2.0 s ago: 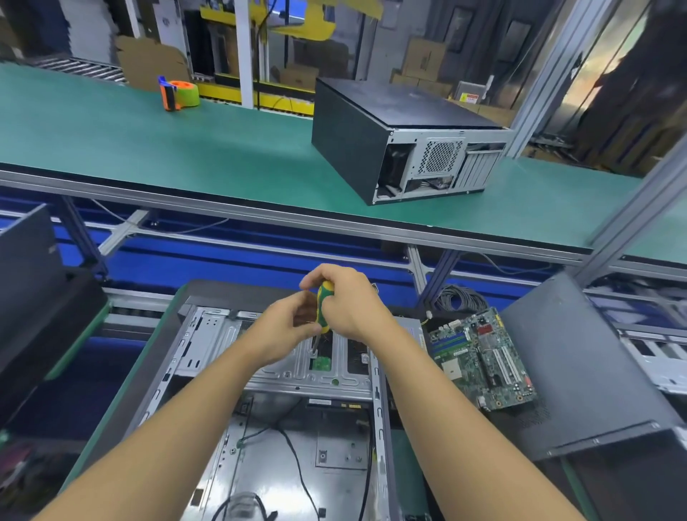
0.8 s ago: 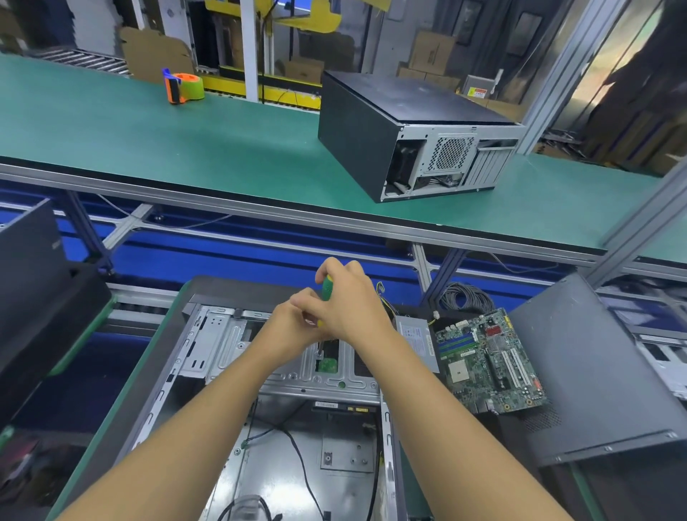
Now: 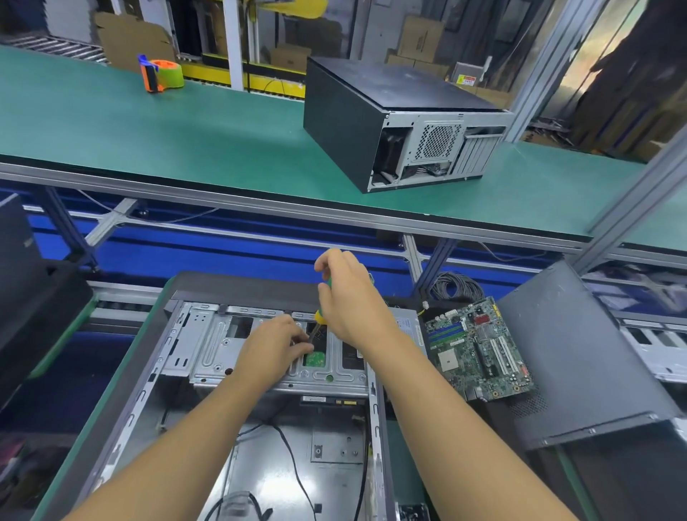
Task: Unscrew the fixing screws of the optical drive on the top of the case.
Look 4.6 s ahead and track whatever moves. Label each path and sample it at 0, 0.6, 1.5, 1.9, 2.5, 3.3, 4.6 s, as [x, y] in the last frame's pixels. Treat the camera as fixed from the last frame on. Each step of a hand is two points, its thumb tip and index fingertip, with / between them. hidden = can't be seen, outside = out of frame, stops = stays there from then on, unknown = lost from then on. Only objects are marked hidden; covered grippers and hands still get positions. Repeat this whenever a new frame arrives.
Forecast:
green and yellow screwdriver: [321, 315] [378, 333] [468, 357] [426, 314] [386, 339] [383, 342] [376, 337]
left hand: [314, 342]/[308, 341] [315, 346]/[318, 345] [427, 489]/[434, 494] [377, 384]/[396, 390] [365, 368]/[374, 365] [354, 350]/[373, 336] [367, 371]/[369, 349]
right hand: [326, 280]/[317, 268] [386, 301]/[381, 289] [485, 330]/[481, 314] [428, 285]/[441, 279] [381, 306]/[385, 303] [369, 318]/[379, 309] [363, 309]/[369, 297]

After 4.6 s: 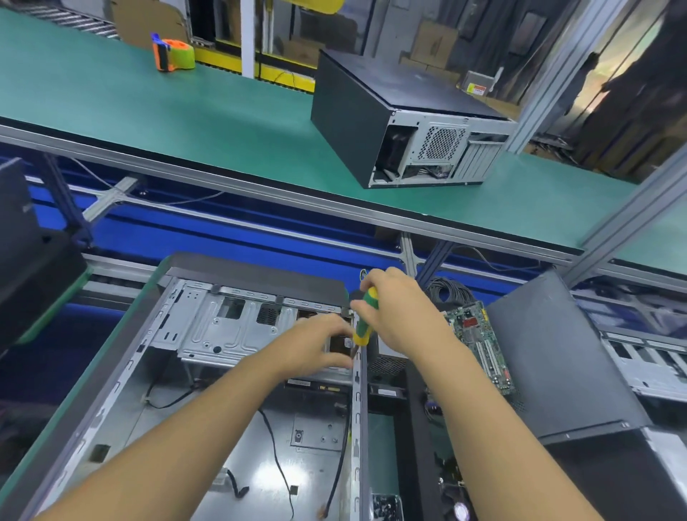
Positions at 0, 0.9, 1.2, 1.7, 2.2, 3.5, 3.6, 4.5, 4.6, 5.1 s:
left hand: [353, 360]/[356, 339] [326, 382]/[309, 415] [305, 368]/[305, 370] stops
right hand: [354, 297]/[361, 287] [362, 290]/[372, 298] [348, 294]/[368, 297] [347, 303]/[376, 297] [348, 284]/[375, 294] [352, 286]/[360, 292] [367, 296]/[350, 292] [356, 284]/[387, 296] [361, 289]/[383, 295] [369, 301]/[365, 303]

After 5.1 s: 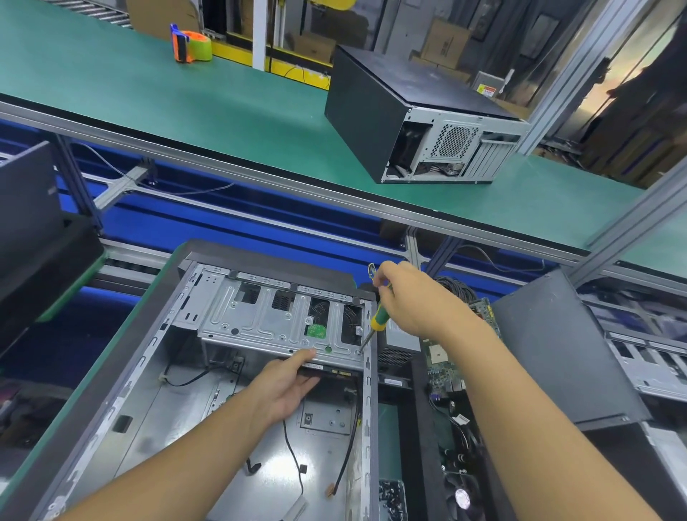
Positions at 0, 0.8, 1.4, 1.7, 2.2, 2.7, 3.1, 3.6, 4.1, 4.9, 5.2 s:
green and yellow screwdriver: [379, 319] [379, 319] [382, 317] [388, 317] [451, 323] [492, 380] [453, 308] [392, 289] [389, 291] stops
left hand: [318, 354]/[318, 354] [316, 349]/[316, 356] [360, 349]/[361, 348] [364, 345]/[355, 346] [408, 402]/[413, 404] [417, 463]/[431, 462] [367, 356]/[372, 368] [316, 353]/[302, 362] [319, 357]/[297, 361] stops
right hand: [383, 288]/[379, 290] [374, 292]/[380, 292] [384, 318]/[372, 297] [390, 320]/[378, 298] [454, 321]/[455, 309] [492, 377]/[492, 367] [460, 284]/[474, 299] [395, 265]/[405, 273] [388, 268]/[400, 276] stops

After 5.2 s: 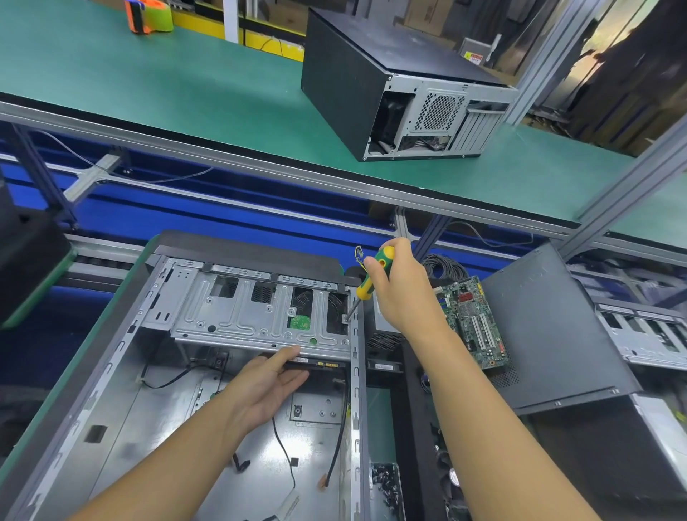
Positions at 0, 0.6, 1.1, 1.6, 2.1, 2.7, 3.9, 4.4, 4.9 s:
left hand: [303, 351]/[281, 354] [303, 352]/[288, 352] [314, 350]/[312, 346] stops
right hand: [368, 255]/[380, 259] [348, 263]/[368, 261] [359, 256]/[375, 260] [363, 250]/[373, 250] [364, 253]/[369, 257] [363, 271]/[354, 254] [367, 246]/[374, 245] [373, 249]/[379, 247] [371, 253]/[376, 242]

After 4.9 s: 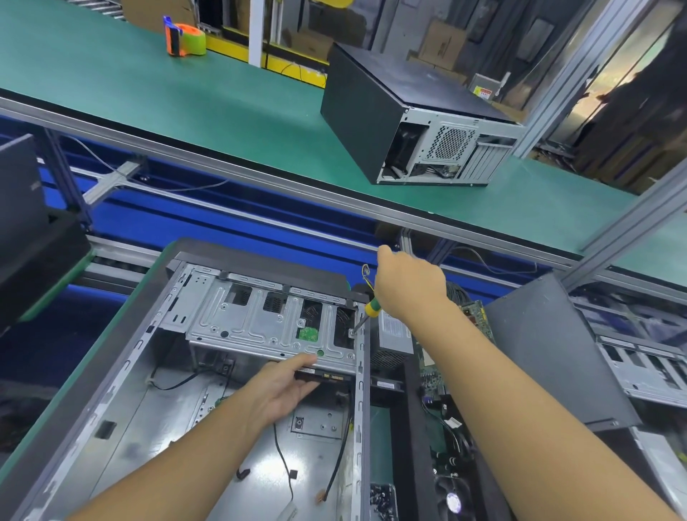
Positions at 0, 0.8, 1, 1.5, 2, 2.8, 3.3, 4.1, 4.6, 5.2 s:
green and yellow screwdriver: [372, 307] [375, 305] [371, 304] [367, 302] [367, 302] [372, 305] [457, 325] [460, 333] [348, 295] [324, 308]
left hand: [321, 362]/[321, 359] [321, 361]/[320, 359] [321, 360]/[321, 359] [321, 359]/[321, 359] [318, 360]/[296, 382] [350, 329]/[349, 332] [407, 449]/[410, 452] [393, 401]/[402, 417] [279, 371]/[258, 388] [296, 357]/[294, 360]
right hand: [382, 271]/[387, 262] [373, 263]/[388, 262] [377, 292]/[358, 271] [373, 290]/[355, 278] [366, 281]/[358, 276] [379, 280]/[365, 276] [480, 297]/[463, 284] [464, 308]/[472, 297] [351, 264]/[356, 263] [326, 278]/[332, 279]

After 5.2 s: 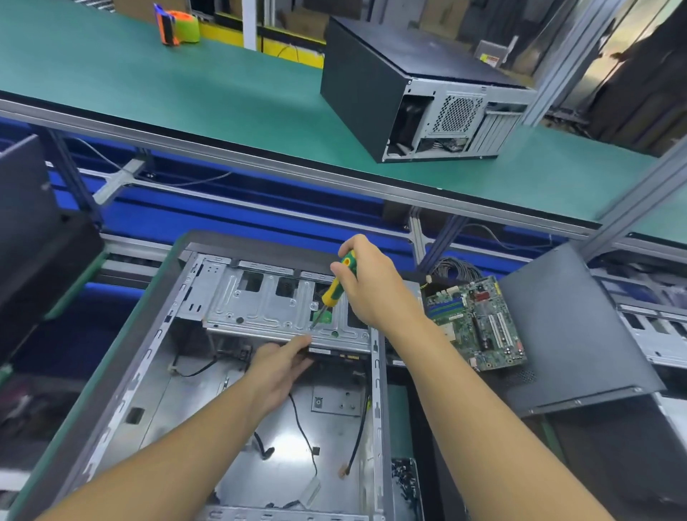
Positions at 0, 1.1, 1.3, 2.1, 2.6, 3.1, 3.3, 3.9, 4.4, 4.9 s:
green and yellow screwdriver: [335, 289] [313, 294] [319, 293] [320, 296] [321, 296] [323, 296] [320, 298] [321, 297] [326, 301] [318, 295]
right hand: [336, 259]/[341, 259] [316, 282]/[298, 287] [304, 251]/[330, 257] [308, 259]/[318, 251] [311, 244]/[327, 247] [328, 248]/[335, 251] [322, 275]/[314, 262] [317, 244]/[329, 249] [317, 249]/[334, 244] [313, 249]/[310, 253]

